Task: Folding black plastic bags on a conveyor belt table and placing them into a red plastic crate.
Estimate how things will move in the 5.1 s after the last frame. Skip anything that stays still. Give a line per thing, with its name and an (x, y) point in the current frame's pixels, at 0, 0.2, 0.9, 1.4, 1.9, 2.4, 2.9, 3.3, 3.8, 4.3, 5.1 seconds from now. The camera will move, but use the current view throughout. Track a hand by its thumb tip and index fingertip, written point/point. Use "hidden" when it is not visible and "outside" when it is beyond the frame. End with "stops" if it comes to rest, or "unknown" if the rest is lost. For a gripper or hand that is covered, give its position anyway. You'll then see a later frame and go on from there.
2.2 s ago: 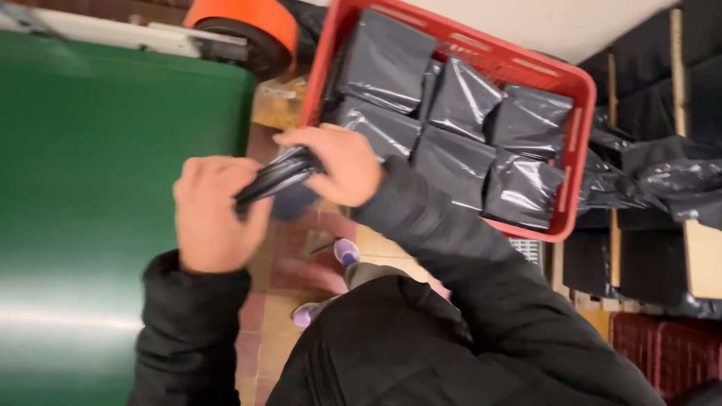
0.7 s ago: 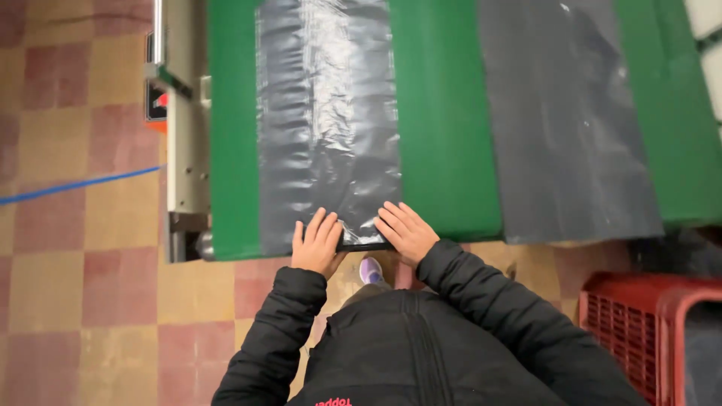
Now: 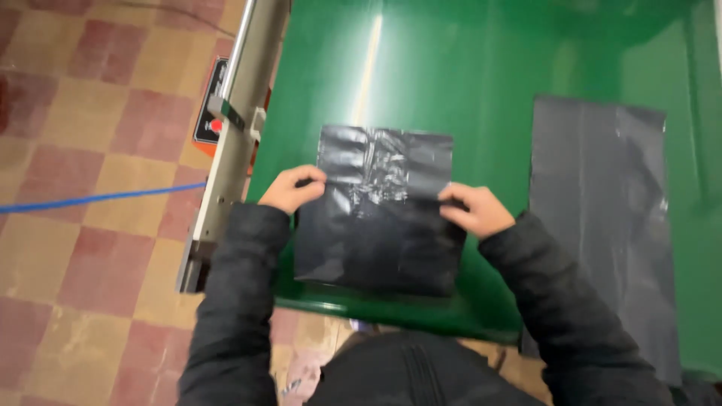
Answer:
black plastic bag: (381, 212) (374, 188) (376, 171) (407, 219) (406, 252) (396, 250) (429, 226) (440, 154) stops
black plastic bag: (601, 226) (601, 226) (601, 226) (601, 226) (601, 226) (601, 226) (601, 226) (607, 198) (586, 199) (512, 185) (536, 174)
left hand: (322, 185)/(323, 178) (327, 132)/(322, 130) (335, 174)/(356, 173) (329, 206)/(319, 190) (369, 264)/(355, 212) (363, 242)/(364, 244) (382, 195)/(369, 197) (524, 315)/(560, 283) (555, 224)/(556, 221) (458, 126)/(450, 124) (433, 142)/(469, 153)
right hand: (444, 211)/(443, 199) (421, 148)/(423, 142) (415, 167)/(416, 163) (435, 255)/(436, 246) (415, 232)/(443, 197) (386, 280)/(380, 268) (442, 246)/(431, 243) (545, 326)/(543, 305) (694, 268)/(698, 243) (573, 138)/(593, 120) (584, 198)/(583, 188)

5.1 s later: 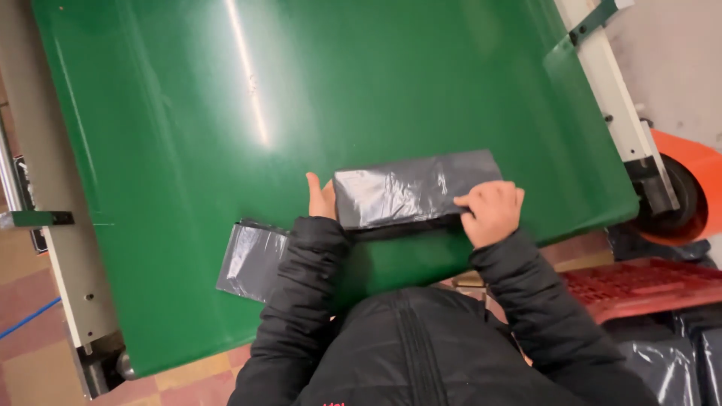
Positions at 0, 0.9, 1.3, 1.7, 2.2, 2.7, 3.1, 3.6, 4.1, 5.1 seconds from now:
black plastic bag: (253, 261) (253, 261) (253, 261) (253, 261) (242, 310) hidden hidden hidden hidden hidden
black plastic bag: (415, 192) (467, 197) (471, 198) (435, 238) (249, 290) (383, 370) outside outside outside hidden
left hand: (306, 174)/(353, 170) (429, 177)/(429, 203) (445, 175)/(427, 170) (402, 237)/(389, 232) (255, 237)/(235, 238) (322, 271)/(310, 247) outside outside outside outside/(448, 395)
right hand: (466, 208)/(461, 200) (463, 234)/(458, 224) (482, 214)/(475, 214) (456, 227)/(473, 203) (296, 260)/(318, 223) (352, 318)/(401, 278) outside outside outside (525, 348)/(519, 326)

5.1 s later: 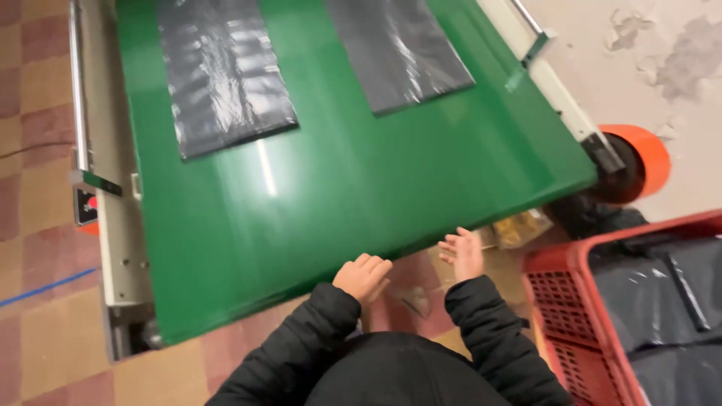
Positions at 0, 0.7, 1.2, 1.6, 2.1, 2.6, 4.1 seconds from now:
black plastic bag: (397, 47) (374, 134) (360, 159) (347, 163) (338, 162) (358, 173) (376, 172)
left hand: (386, 284)/(389, 267) (399, 234)/(404, 225) (298, 138)/(304, 141) (280, 138)/(277, 144) (349, 178)/(344, 159) (313, 197)/(303, 182) (349, 179)/(337, 174)
right hand: (462, 238)/(460, 228) (462, 248)/(460, 229) (412, 123)/(408, 104) (364, 112)/(363, 86) (355, 114)/(353, 109) (414, 178)/(404, 171) (343, 190)/(338, 172)

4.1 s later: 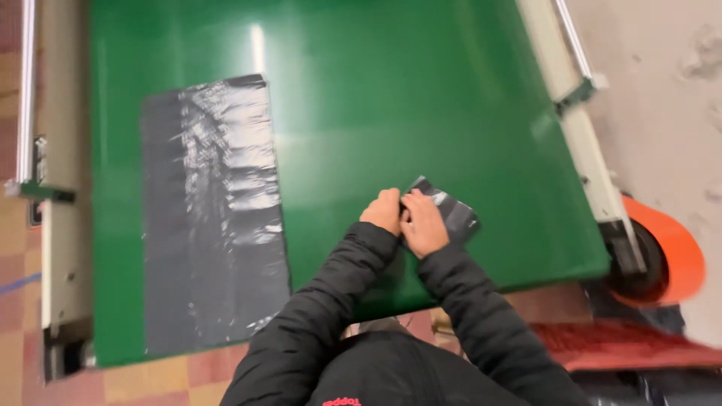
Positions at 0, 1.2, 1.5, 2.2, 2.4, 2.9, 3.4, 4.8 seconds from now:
black plastic bag: (444, 214) (454, 228) (454, 228) (454, 228) (454, 228) (454, 228) (454, 228) hidden
black plastic bag: (214, 214) (210, 214) (237, 258) (267, 212) (268, 214) (277, 233) (288, 249) (483, 197)
left hand: (407, 207)/(395, 199) (224, 331)/(212, 309) (210, 333)/(211, 319) (213, 169)/(202, 170) (259, 200)/(253, 193) (193, 212)/(239, 211) (260, 292)/(255, 289) (446, 172)/(436, 173)
right hand: (401, 221)/(402, 201) (296, 290)/(288, 286) (334, 296)/(330, 285) (297, 162)/(302, 143) (306, 167)/(308, 154) (322, 251)/(317, 252) (302, 290)/(284, 265) (506, 203)/(530, 194)

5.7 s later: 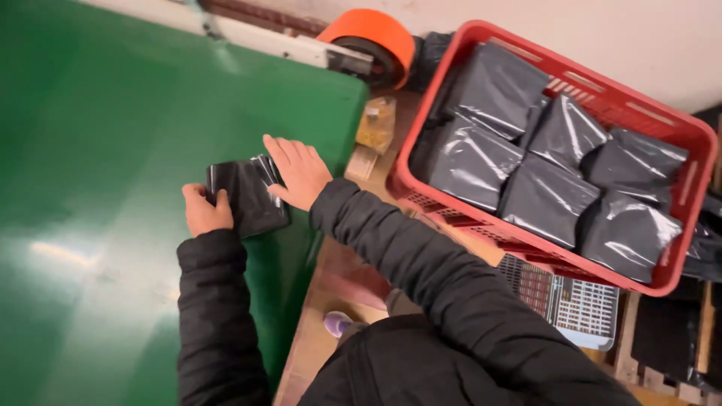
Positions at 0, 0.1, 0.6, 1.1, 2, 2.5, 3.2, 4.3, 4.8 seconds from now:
black plastic bag: (248, 196) (313, 181) (651, 127) (557, 129) (453, 257) stops
black plastic bag: hidden hidden hidden hidden (169, 212) (234, 175) (269, 232) (256, 270) (262, 279)
left hand: (223, 190)/(204, 190) (269, 176)/(253, 166) (511, 138)/(541, 104) (489, 167)/(518, 142) (344, 312)/(315, 291) (337, 229)/(332, 224) (181, 266)/(196, 271) (209, 315)/(231, 276) (301, 312)/(285, 308)
right hand: (274, 188)/(272, 135) (306, 177)/(311, 110) (571, 152)/(585, 134) (549, 170)/(546, 149) (360, 224)/(349, 233) (384, 197)/(369, 189) (253, 155)/(253, 144) (283, 222)/(274, 226) (329, 217)/(315, 219)

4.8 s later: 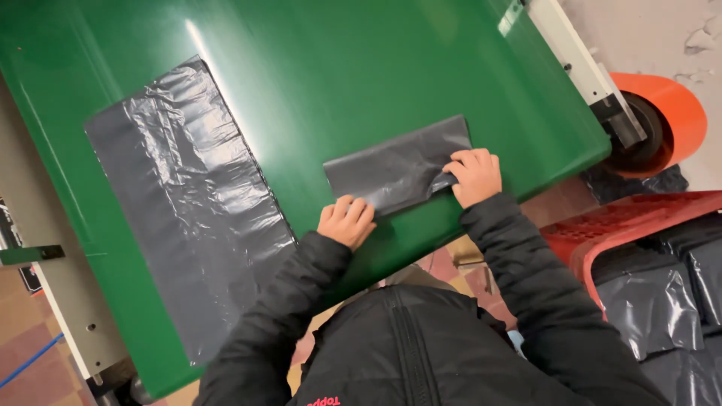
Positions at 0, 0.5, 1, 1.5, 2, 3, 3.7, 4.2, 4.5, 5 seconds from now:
black plastic bag: (397, 167) (426, 174) (434, 176) (435, 170) (408, 243) stops
black plastic bag: (190, 209) (190, 209) (190, 209) (190, 209) (182, 226) (191, 262) (213, 233) (214, 249) (227, 267) (282, 252)
left hand: (373, 221)/(371, 205) (414, 202)/(404, 200) (399, 170)/(383, 176) (377, 209)/(364, 190) (240, 331)/(200, 307) (155, 299)/(155, 291) (146, 209)/(131, 209) (149, 253)/(193, 233) (186, 298)/(151, 276) (271, 268)/(272, 261)
right hand: (457, 179)/(447, 170) (413, 228)/(405, 219) (450, 202)/(449, 195) (394, 199)/(391, 163) (319, 331)/(291, 289) (289, 247)/(289, 240) (236, 172)/(236, 149) (252, 235)/(239, 234) (292, 255)/(283, 254) (303, 289)/(295, 281)

